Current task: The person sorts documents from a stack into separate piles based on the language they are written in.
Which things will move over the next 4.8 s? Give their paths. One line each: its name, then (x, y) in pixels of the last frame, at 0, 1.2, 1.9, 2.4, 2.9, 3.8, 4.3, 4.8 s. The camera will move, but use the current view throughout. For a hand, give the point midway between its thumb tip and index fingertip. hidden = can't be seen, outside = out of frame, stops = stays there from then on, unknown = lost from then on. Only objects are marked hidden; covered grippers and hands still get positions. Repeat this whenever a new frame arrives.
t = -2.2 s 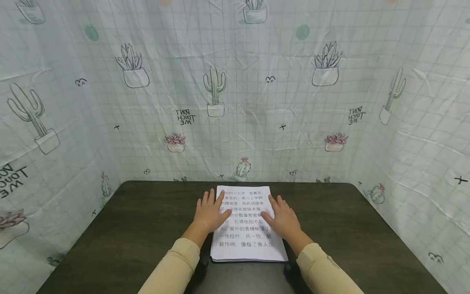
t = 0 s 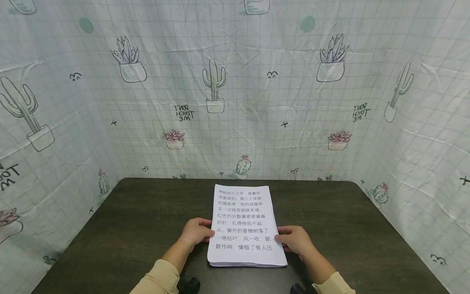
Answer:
white sheet with Chinese text: (245, 222) (245, 212) (270, 201) (289, 203) (304, 208) (321, 220) stops
left hand: (222, 228) (222, 221) (246, 209) (264, 209) (279, 214) (298, 223) stops
right hand: (284, 233) (285, 229) (311, 218) (331, 218) (347, 224) (367, 232) (372, 235) (376, 229)

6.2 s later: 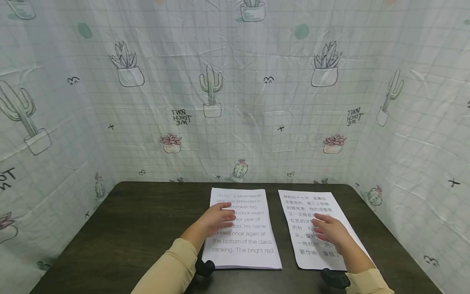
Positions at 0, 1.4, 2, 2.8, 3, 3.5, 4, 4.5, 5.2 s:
white sheet with English text: (240, 225) (240, 225) (243, 226) (242, 225) (242, 225) (240, 223) (239, 214) (227, 211) (195, 213)
left hand: (241, 208) (212, 218) (216, 220) (222, 222) (220, 223) (219, 221) (219, 217) (204, 216) (172, 220)
right hand: (321, 216) (286, 221) (282, 224) (280, 228) (280, 228) (281, 228) (280, 223) (267, 218) (236, 218)

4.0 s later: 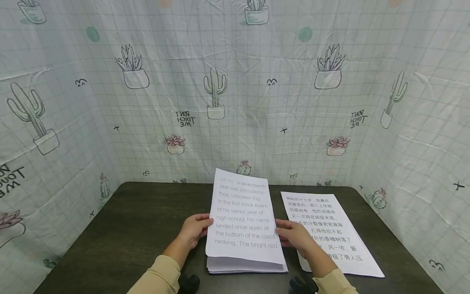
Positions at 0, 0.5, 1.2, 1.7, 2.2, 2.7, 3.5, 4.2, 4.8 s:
white sheet with English text: (242, 216) (229, 212) (198, 214) (182, 213) (171, 217) (164, 221) (161, 227) stops
left hand: (222, 218) (207, 217) (175, 220) (160, 219) (148, 221) (141, 223) (137, 226) (136, 223) (152, 218)
right hand: (282, 225) (270, 219) (238, 219) (224, 220) (211, 224) (204, 228) (199, 231) (198, 231) (212, 222)

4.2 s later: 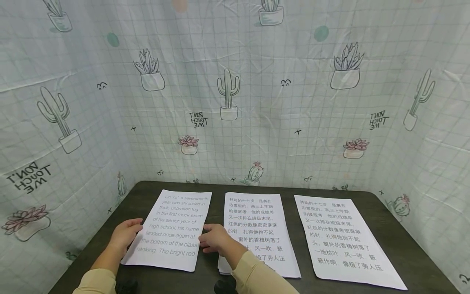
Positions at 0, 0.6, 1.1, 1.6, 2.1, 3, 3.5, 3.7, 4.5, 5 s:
left hand: (150, 221) (165, 217) (194, 215) (215, 219) (225, 220) (230, 223) (229, 225) (230, 226) (233, 229) (232, 230)
right hand: (209, 232) (223, 223) (241, 225) (259, 226) (274, 225) (294, 226) (300, 231) (299, 233) (295, 236) (294, 236)

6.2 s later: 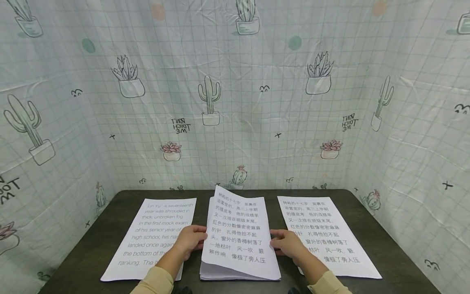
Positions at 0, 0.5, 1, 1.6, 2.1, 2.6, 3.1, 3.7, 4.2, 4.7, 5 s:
white sheet with Chinese text: (239, 232) (242, 225) (251, 220) (270, 219) (287, 221) (302, 223) (311, 225) (319, 233) stops
left hand: (216, 231) (218, 227) (227, 224) (246, 223) (262, 224) (277, 225) (286, 229) (296, 233) (297, 235) (297, 233) (295, 230)
right hand: (278, 237) (280, 233) (292, 226) (312, 226) (330, 227) (346, 229) (355, 231) (362, 233) (365, 236) (371, 235) (370, 233)

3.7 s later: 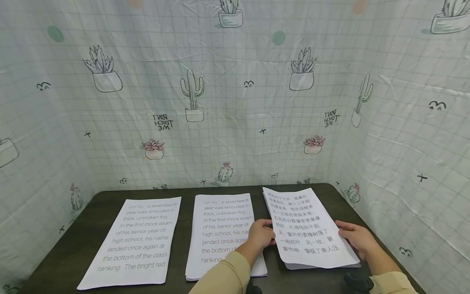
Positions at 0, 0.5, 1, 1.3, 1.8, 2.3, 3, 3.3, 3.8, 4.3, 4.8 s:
left hand: (281, 229) (283, 230) (283, 229) (280, 226) (265, 220) (248, 216) (216, 218) (203, 220) (198, 224) (200, 228) (203, 232)
right hand: (344, 226) (346, 228) (352, 227) (351, 225) (335, 220) (315, 216) (288, 218) (277, 219) (267, 222) (265, 226) (264, 230)

